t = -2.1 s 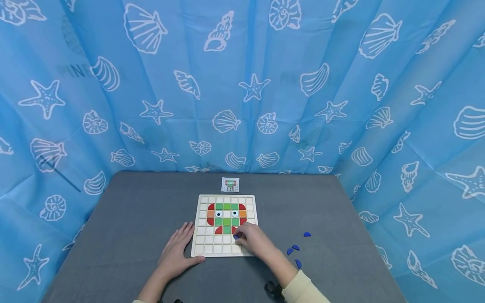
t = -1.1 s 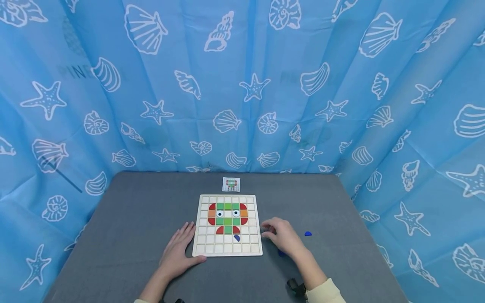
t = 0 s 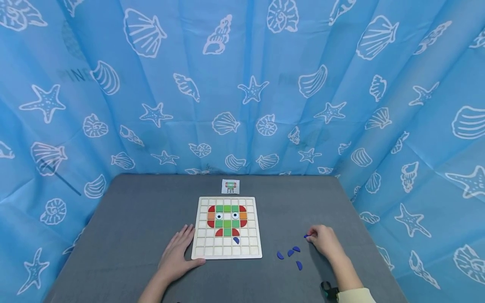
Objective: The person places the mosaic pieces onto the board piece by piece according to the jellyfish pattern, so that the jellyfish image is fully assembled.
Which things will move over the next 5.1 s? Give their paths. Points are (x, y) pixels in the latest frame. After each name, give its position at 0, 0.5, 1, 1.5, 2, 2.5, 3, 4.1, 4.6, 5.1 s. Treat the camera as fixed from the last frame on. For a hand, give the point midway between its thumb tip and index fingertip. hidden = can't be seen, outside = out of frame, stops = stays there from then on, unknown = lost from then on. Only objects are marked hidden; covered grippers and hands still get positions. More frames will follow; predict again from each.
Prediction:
blue semicircle mosaic piece: (307, 237) (306, 236) (294, 229) (264, 233) (241, 246) (237, 250) stops
right hand: (312, 239) (308, 238) (297, 230) (267, 235) (244, 248) (239, 253) (247, 249) (300, 251) (304, 243) (304, 245)

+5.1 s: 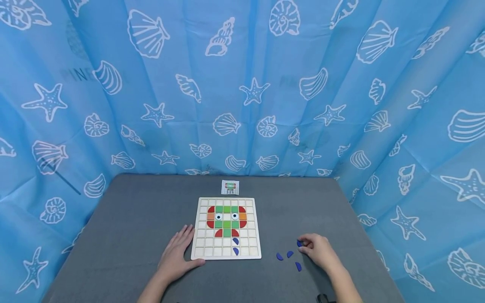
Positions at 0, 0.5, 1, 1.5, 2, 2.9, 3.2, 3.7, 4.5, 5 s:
blue semicircle mosaic piece: (300, 243) (302, 243) (299, 240) (271, 238) (241, 237) (227, 240) stops
right hand: (303, 246) (307, 243) (302, 242) (273, 238) (242, 239) (229, 242) (230, 241) (249, 242) (281, 256) (283, 254)

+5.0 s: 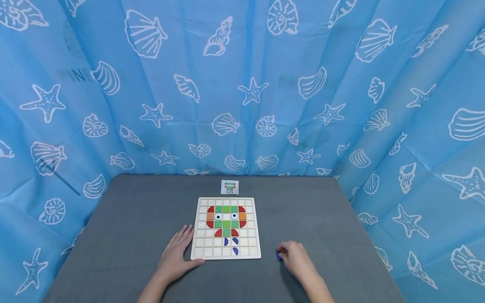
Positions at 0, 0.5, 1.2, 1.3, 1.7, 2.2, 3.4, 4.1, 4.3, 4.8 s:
blue semicircle mosaic piece: (278, 256) (277, 255) (262, 246) (259, 243) (237, 245) (227, 249) stops
right hand: (283, 254) (280, 258) (264, 247) (260, 246) (239, 247) (228, 253) (248, 246) (280, 248) (287, 251) (292, 249)

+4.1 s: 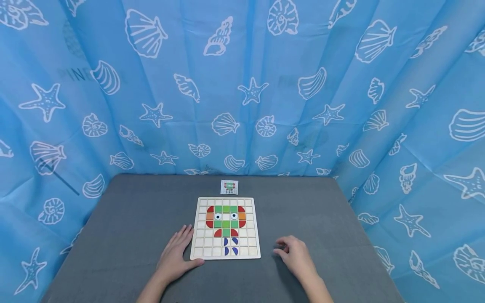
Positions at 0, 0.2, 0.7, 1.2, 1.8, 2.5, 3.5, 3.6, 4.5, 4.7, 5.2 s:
blue semicircle mosaic piece: (287, 251) (287, 250) (285, 248) (287, 248) (278, 243) (248, 236) (221, 237) (221, 237) (217, 241) stops
right hand: (280, 248) (287, 251) (292, 249) (290, 251) (280, 244) (248, 237) (221, 240) (221, 240) (219, 242) (222, 241) (241, 237)

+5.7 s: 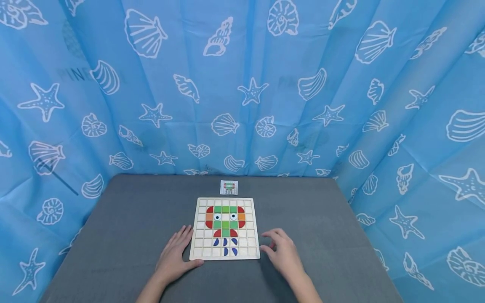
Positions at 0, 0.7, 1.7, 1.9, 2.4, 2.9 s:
blue semicircle mosaic piece: (297, 266) (297, 266) (281, 247) (274, 242) (253, 237) (233, 239)
right hand: (266, 243) (296, 265) (282, 248) (276, 242) (254, 237) (235, 239)

